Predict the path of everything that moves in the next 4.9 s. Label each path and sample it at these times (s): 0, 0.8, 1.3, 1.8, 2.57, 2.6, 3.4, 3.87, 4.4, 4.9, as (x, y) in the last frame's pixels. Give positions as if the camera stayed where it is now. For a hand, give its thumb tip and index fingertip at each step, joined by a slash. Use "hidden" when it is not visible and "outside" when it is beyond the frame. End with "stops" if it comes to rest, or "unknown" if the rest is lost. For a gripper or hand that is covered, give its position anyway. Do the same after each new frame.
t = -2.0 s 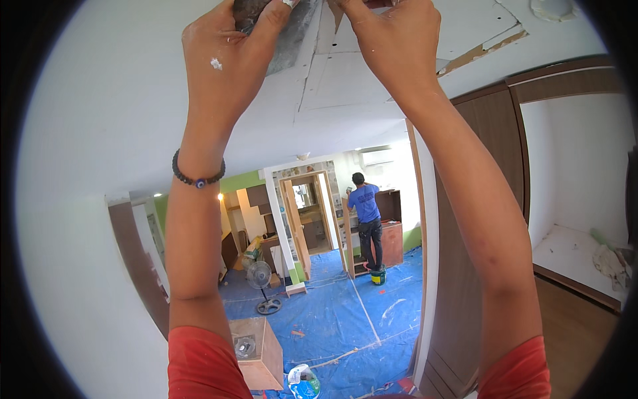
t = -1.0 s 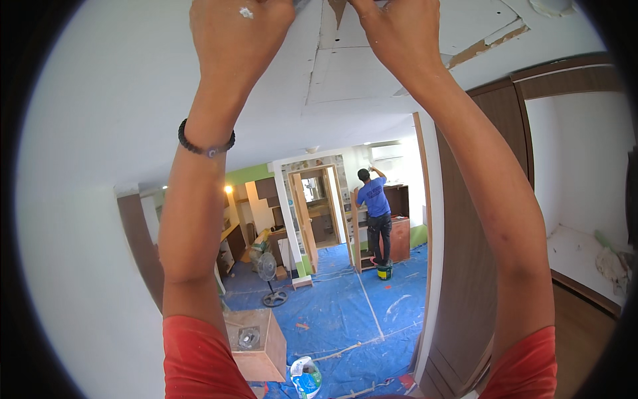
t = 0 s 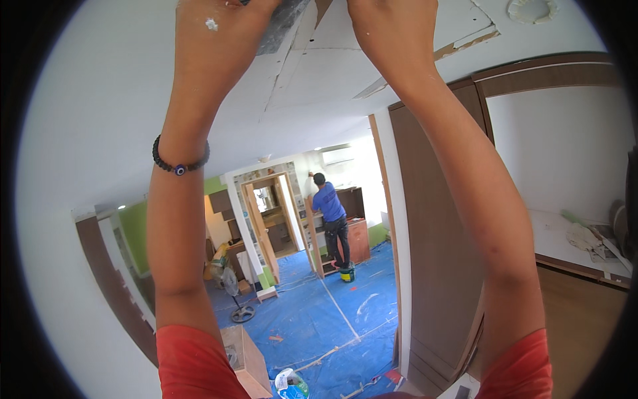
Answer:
metal putty scraper: (280, 22) (280, 26) (265, 9) (251, 25) (264, 37) (268, 36) (280, 19) (285, 1) hidden hidden
left hand: outside outside outside outside outside/(273, 0) outside/(275, 1) outside outside outside outside
right hand: outside outside (337, 10)/(347, 16) (321, 4)/outside (328, 20)/(333, 6) (327, 26)/(332, 14) outside outside outside outside

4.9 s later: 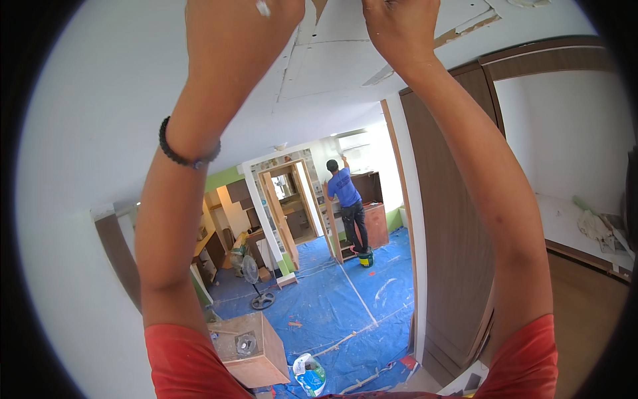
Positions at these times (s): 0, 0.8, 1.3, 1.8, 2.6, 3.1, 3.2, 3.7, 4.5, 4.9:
metal putty scraper: hidden (253, 20) (262, 8) (256, 4) (289, 12) (317, 5) (319, 11) outside (326, 2) (332, 2)

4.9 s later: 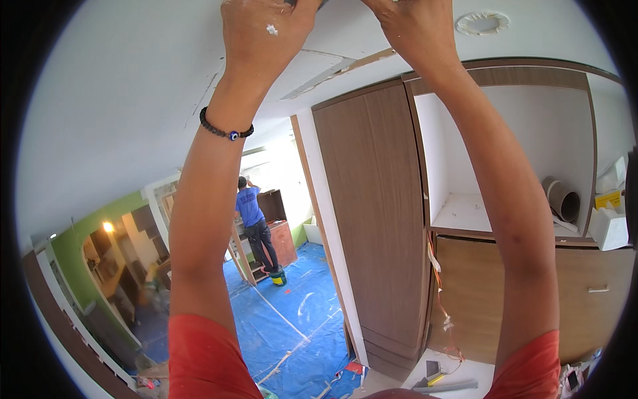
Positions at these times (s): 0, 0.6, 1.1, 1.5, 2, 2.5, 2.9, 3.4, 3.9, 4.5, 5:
metal putty scraper: (307, 3) (255, 15) outside (295, 16) (297, 18) (314, 13) (339, 17) (325, 21) (287, 20) (254, 26) (271, 96)
left hand: outside outside outside (307, 17)/outside (299, 17)/outside (312, 14)/outside (321, 23)/outside (316, 25)/outside (294, 21)/(288, 9) outside (266, 85)/(251, 84)
right hand: outside (340, 49)/(352, 55) outside outside/(309, 4) (305, 3)/(282, 6) (300, 1)/outside (291, 7)/(271, 4) (284, 16)/(269, 12) (299, 12)/(277, 25) outside outside

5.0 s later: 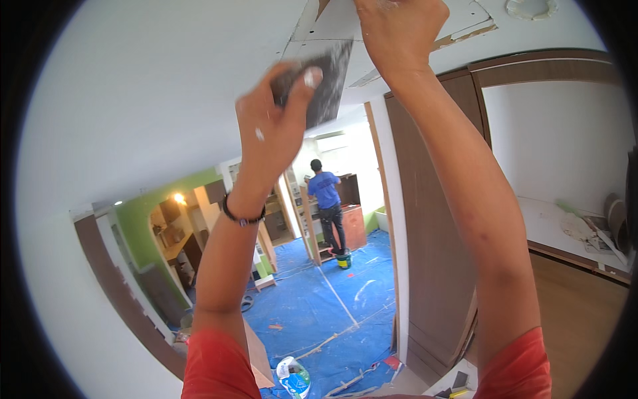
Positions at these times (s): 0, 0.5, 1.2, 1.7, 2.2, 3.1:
metal putty scraper: (319, 88) (382, 285) hidden hidden hidden hidden
left hand: (312, 78)/(300, 77) (378, 283)/(376, 281) (368, 376)/(371, 375) (364, 380)/(366, 382) (364, 382)/(364, 385) (358, 381)/(357, 388)

